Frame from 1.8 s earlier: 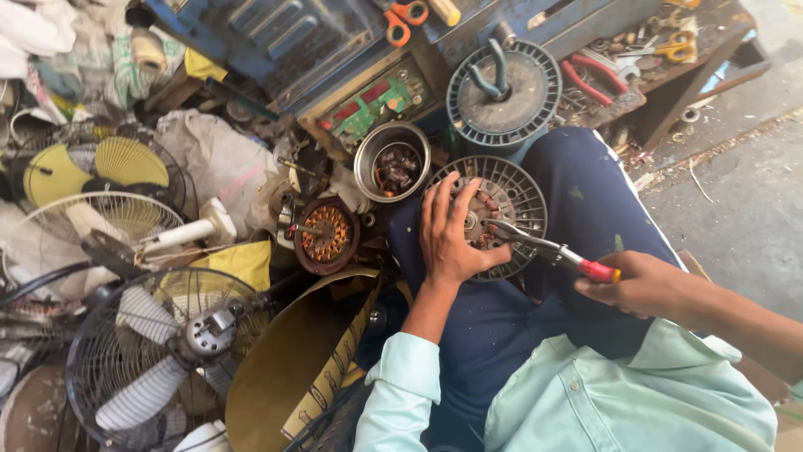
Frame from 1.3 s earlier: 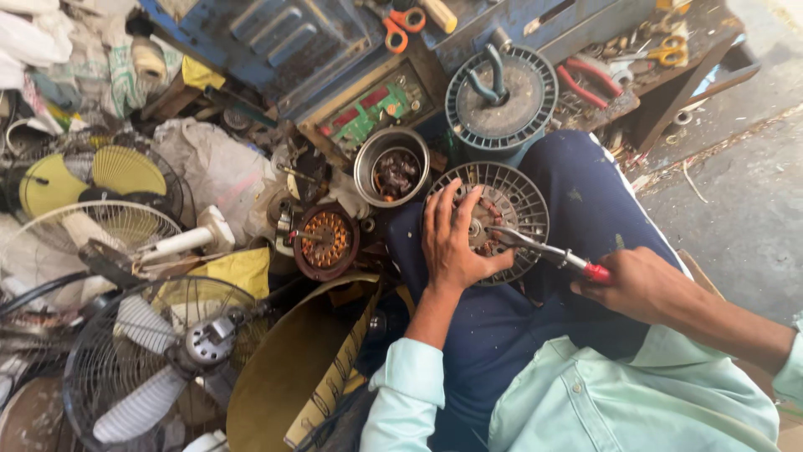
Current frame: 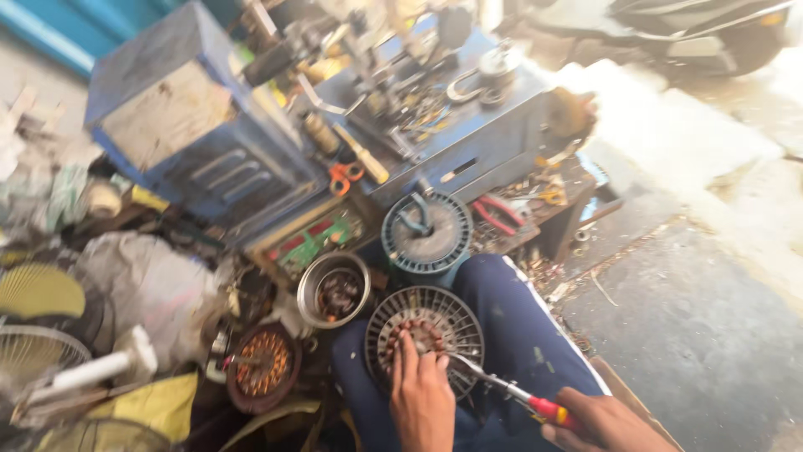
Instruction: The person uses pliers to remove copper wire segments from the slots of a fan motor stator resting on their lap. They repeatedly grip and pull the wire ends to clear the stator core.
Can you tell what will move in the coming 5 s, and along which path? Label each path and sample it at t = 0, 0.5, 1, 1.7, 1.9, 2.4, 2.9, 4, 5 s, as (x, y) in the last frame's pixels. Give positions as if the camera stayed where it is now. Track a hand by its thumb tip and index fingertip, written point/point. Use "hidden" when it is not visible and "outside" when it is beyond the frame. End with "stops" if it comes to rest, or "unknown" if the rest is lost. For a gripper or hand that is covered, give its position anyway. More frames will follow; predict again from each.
red and yellow handled pliers: (514, 392) (502, 392) (501, 393) (505, 382) (506, 385) (504, 392) (510, 385) (501, 343) (492, 385)
left hand: (446, 359)/(433, 353) (436, 359)/(421, 358) (442, 377)/(431, 373) (447, 375)/(433, 378) (444, 372)/(432, 376) (438, 372)/(432, 372) (446, 376)/(441, 368) (430, 330)/(429, 315) (417, 318)/(416, 309)
right hand: (550, 431)/(561, 415) (536, 432)/(548, 416) (526, 423)/(545, 408) (532, 407)/(534, 378) (542, 419)/(550, 392) (537, 424)/(556, 416) (540, 414)/(558, 409) (531, 338)/(534, 324) (508, 416)/(530, 406)

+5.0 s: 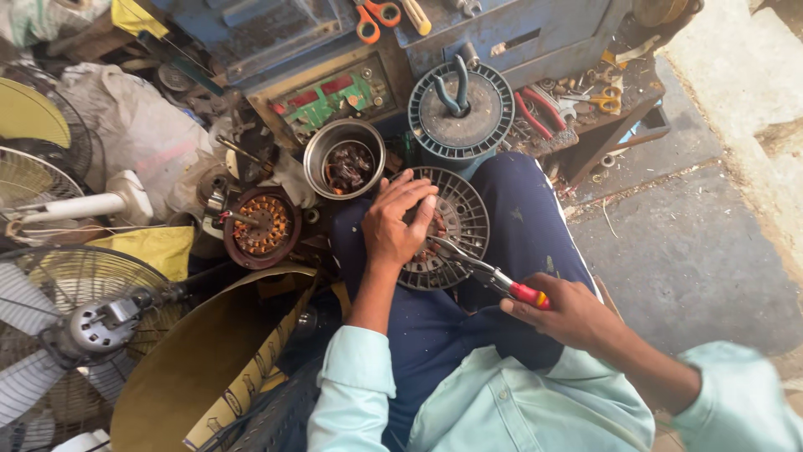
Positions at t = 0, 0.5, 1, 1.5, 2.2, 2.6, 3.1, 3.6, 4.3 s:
fan motor stator with round spoked housing: (429, 229) (434, 227) (433, 226) (434, 224) (429, 231) (432, 227) (438, 224) (441, 225) (452, 218)
right hand: (505, 305)/(526, 300) (509, 310)/(530, 306) (521, 322)/(524, 311) (513, 339)/(533, 334) (527, 277)/(537, 282) (517, 281)/(532, 305) (504, 281)/(535, 318) (502, 285)/(534, 312) (537, 303)/(530, 318)

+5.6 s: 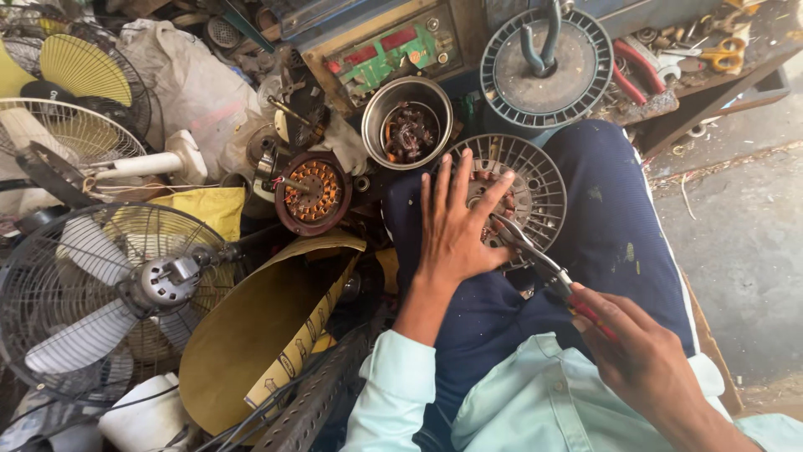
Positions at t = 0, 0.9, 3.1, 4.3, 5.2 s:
red and yellow handled pliers: (556, 276) (576, 274) (518, 260) hidden (566, 264)
fan motor stator with round spoked housing: (497, 201) (485, 210) (477, 196) (487, 222) (489, 213)
left hand: (522, 252)/(508, 173) (518, 256)/(503, 199) (476, 219)/(477, 188) (518, 254)/(476, 179) (513, 246)/(477, 174)
right hand: (576, 326)/(574, 286) (602, 323)/(629, 303) (564, 298)/(563, 293) unknown

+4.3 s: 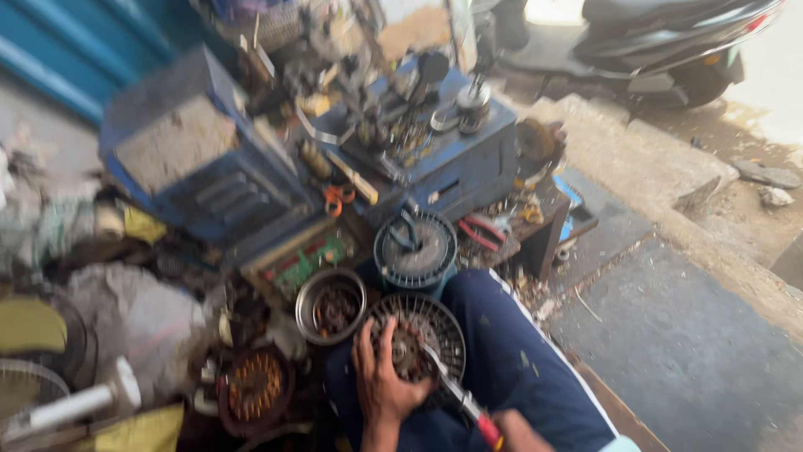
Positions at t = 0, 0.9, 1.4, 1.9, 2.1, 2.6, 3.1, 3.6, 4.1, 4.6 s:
red and yellow handled pliers: hidden (489, 367) (488, 350) (486, 353) (488, 353) (489, 356) (509, 373) (506, 368) (492, 362) (487, 339)

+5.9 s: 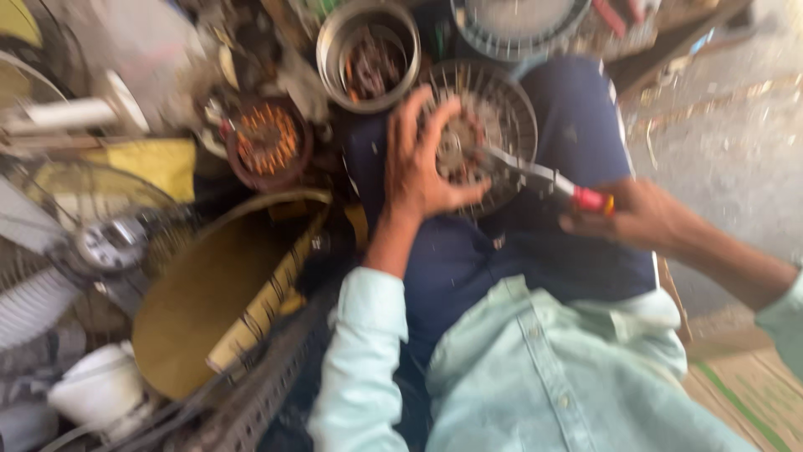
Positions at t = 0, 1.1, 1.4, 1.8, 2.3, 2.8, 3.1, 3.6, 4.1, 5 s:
right hand: (568, 224)/(584, 219) (579, 195)/(583, 201) (584, 178)/(589, 221) (560, 219)/(592, 224) (598, 230)/(604, 209) (599, 224)/(615, 220) (587, 209)/(595, 204) (587, 168)/(604, 221) (578, 225)/(589, 200) (588, 182)/(596, 218)

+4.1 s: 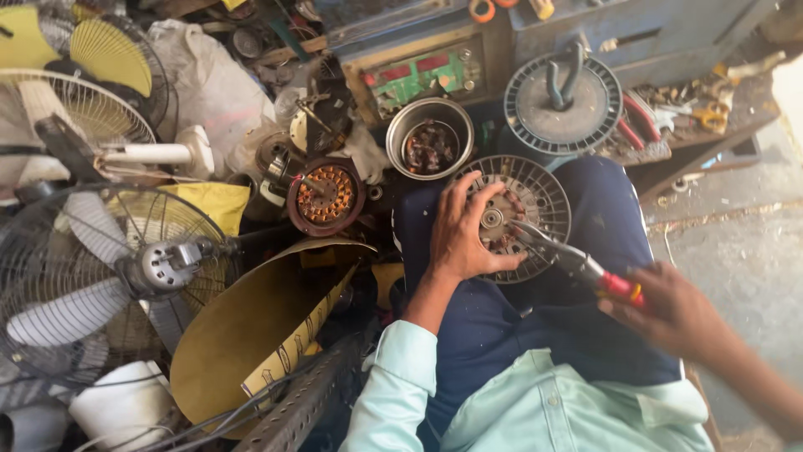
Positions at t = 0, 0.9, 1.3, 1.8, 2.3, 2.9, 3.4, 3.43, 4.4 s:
red and yellow handled pliers: (586, 266) (584, 263) (579, 261) (638, 298) (603, 320) (594, 311) (588, 285) (589, 286) (593, 271)
left hand: (519, 254)/(500, 185) (518, 255)/(495, 185) (521, 255)/(495, 187) (515, 273)/(504, 191) (504, 283)/(516, 195) (509, 278)/(511, 194) (514, 265)/(505, 188) (514, 266)/(504, 189) (511, 270)/(505, 195)
right hand: (604, 304)/(614, 284) (616, 266)/(621, 301) (610, 264)/(611, 298) (649, 339)/(659, 319) (624, 361)/(645, 358) (612, 352)/(642, 360) (613, 323)/(636, 329) (613, 320)/(634, 326) (629, 287)/(651, 283)

